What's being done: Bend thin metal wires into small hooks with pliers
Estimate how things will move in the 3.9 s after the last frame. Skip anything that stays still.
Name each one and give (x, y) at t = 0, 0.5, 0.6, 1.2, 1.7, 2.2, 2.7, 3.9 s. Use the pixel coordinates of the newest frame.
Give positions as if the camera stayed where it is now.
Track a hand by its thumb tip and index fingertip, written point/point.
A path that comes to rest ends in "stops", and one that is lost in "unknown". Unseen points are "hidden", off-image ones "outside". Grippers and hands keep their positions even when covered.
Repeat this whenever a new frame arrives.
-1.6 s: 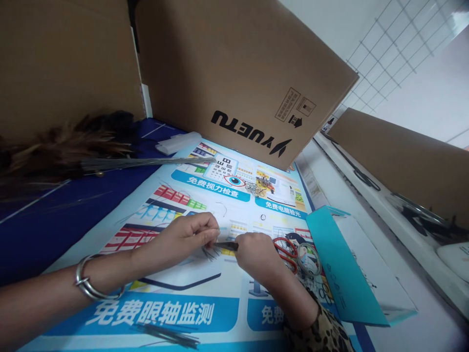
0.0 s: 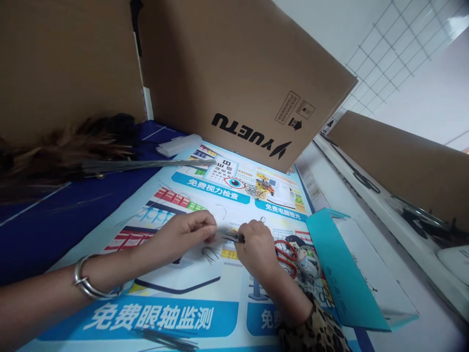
dark needle-nose pliers: (239, 238) (234, 244) (233, 244) (231, 240) (231, 241) (230, 241) (230, 241) (229, 248)
short thin metal wire: (215, 233) (210, 239) (210, 241) (210, 240) (210, 238) (212, 236) (214, 234) (215, 244)
left hand: (218, 228)/(212, 239) (220, 226)/(209, 235) (220, 228)/(210, 237) (219, 228)/(207, 241) (218, 228)/(207, 240) (216, 229)/(206, 238) (218, 226)/(207, 237) (216, 238)/(215, 247)
right hand: (239, 234)/(240, 236) (230, 229)/(240, 236) (228, 230)/(239, 236) (226, 227)/(240, 233) (226, 226)/(239, 234) (226, 227)/(238, 236) (225, 228)/(237, 236) (239, 249)/(237, 253)

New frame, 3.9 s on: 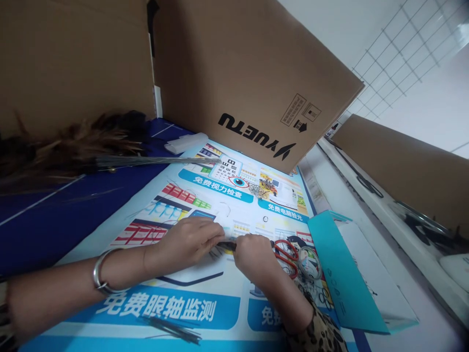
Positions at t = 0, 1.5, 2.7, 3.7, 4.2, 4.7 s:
dark needle-nose pliers: (232, 245) (235, 247) (252, 229) (241, 232) (235, 235) (234, 233)
short thin metal wire: (218, 241) (219, 235) (218, 220) stops
left hand: (220, 235)/(219, 243) (225, 231)/(219, 241) (215, 217)/(217, 220) (202, 220)/(217, 224) unknown
right hand: (241, 247)/(239, 250) (239, 249)/(241, 252) (236, 225)/(240, 232) (247, 233)/(247, 230) stops

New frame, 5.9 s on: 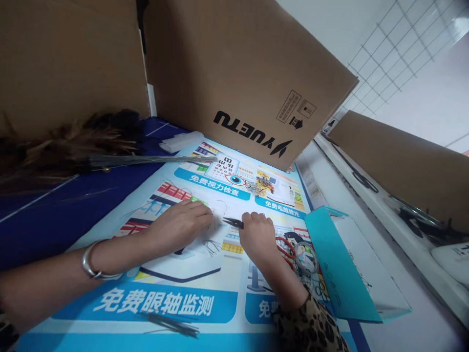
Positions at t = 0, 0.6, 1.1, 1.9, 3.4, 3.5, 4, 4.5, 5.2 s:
dark needle-nose pliers: (239, 224) (242, 227) (244, 226) (240, 230) (236, 233) (236, 233) (230, 239) stops
short thin metal wire: hidden hidden (219, 246) (218, 223) (216, 231) (216, 232) (213, 239) stops
left hand: (207, 222)/(210, 228) (204, 239)/(207, 246) (207, 239)/(212, 250) (215, 222)/(208, 235) (218, 225)/(218, 236) (218, 227)/(218, 240) (222, 232)/(209, 248) (218, 228)/(203, 242) (219, 231)/(204, 244)
right hand: (247, 226)/(243, 225) (227, 227)/(231, 231) (229, 223)/(232, 231) (230, 224)/(232, 234) (227, 223)/(241, 230) (226, 223)/(241, 229) (220, 228)/(236, 227) (223, 224)/(239, 230) (221, 226)/(238, 233)

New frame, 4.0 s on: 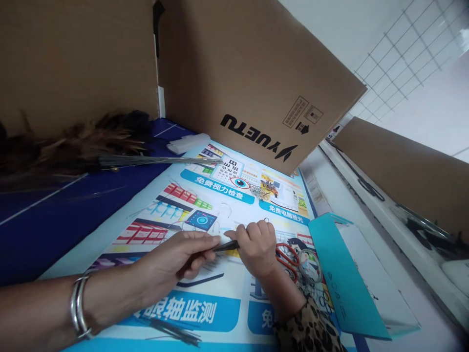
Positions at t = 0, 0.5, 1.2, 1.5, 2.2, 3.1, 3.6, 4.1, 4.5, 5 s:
short thin metal wire: (218, 243) (217, 240) (217, 240) (217, 241) (217, 232) (214, 238) (215, 234) (218, 225) (218, 229) (217, 229)
left hand: (227, 237)/(213, 253) (223, 233)/(208, 246) (224, 236)/(208, 248) (224, 236)/(208, 248) (225, 224)/(212, 241) (225, 234)/(210, 247) (222, 229)/(213, 239) (223, 217)/(209, 231) stops
right hand: (225, 232)/(240, 232) (228, 229)/(243, 235) (226, 230)/(242, 238) (225, 231)/(243, 239) (237, 238)/(238, 242) (228, 251)/(236, 252) (232, 246)/(237, 248) (229, 226)/(239, 235) (228, 225)/(240, 230) (227, 224)/(238, 230)

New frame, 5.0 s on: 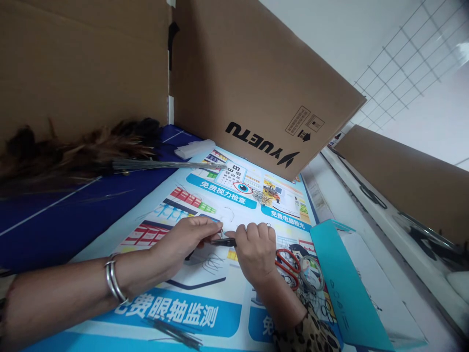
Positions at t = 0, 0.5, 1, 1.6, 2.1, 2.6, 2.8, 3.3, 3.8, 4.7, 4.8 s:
dark needle-nose pliers: (232, 242) (232, 243) (232, 243) (232, 244) (232, 245) (232, 248) (233, 249) (233, 251) (239, 239) (247, 233) (247, 233)
short thin metal wire: (221, 233) (221, 233) (220, 233) (220, 234) (220, 233) (217, 241) (217, 243) (219, 246) (221, 227) stops
left hand: (227, 223)/(213, 238) (227, 224)/(213, 239) (228, 224)/(211, 239) (229, 224)/(210, 240) (226, 227)/(217, 241) (223, 235)/(219, 249) (223, 237)/(220, 249) (223, 239)/(222, 248) (220, 221)/(215, 231) (215, 221)/(216, 225) (215, 223)/(215, 227)
right hand: (230, 228)/(241, 235) (230, 228)/(241, 233) (232, 228)/(241, 235) (233, 230)/(240, 240) (235, 238)/(240, 245) (241, 248)/(240, 253) (242, 249)/(241, 254) (240, 252)/(240, 255) (235, 235)/(235, 238) (237, 227)/(237, 236) (237, 227)/(237, 236)

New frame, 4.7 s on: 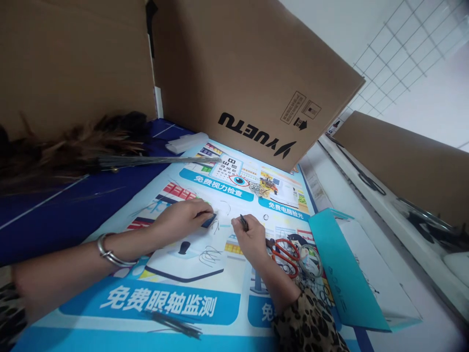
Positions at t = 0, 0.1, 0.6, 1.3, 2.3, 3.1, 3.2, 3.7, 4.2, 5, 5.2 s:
dark needle-nose pliers: (245, 225) (245, 225) (242, 227) (245, 227) (235, 238) (233, 236) (233, 235) (233, 234) (232, 235) (233, 239) (234, 240)
left hand: (211, 214)/(213, 218) (211, 217)/(212, 221) (207, 251)/(211, 251) unknown
right hand: (234, 220)/(235, 228) (234, 220)/(235, 228) (232, 223)/(231, 228) (234, 223)/(235, 231) (221, 233)/(224, 243) (228, 223)/(240, 228) (227, 223)/(240, 228) (228, 222)/(240, 228) (228, 221)/(239, 230) (235, 239)/(234, 240) (235, 242)/(233, 242)

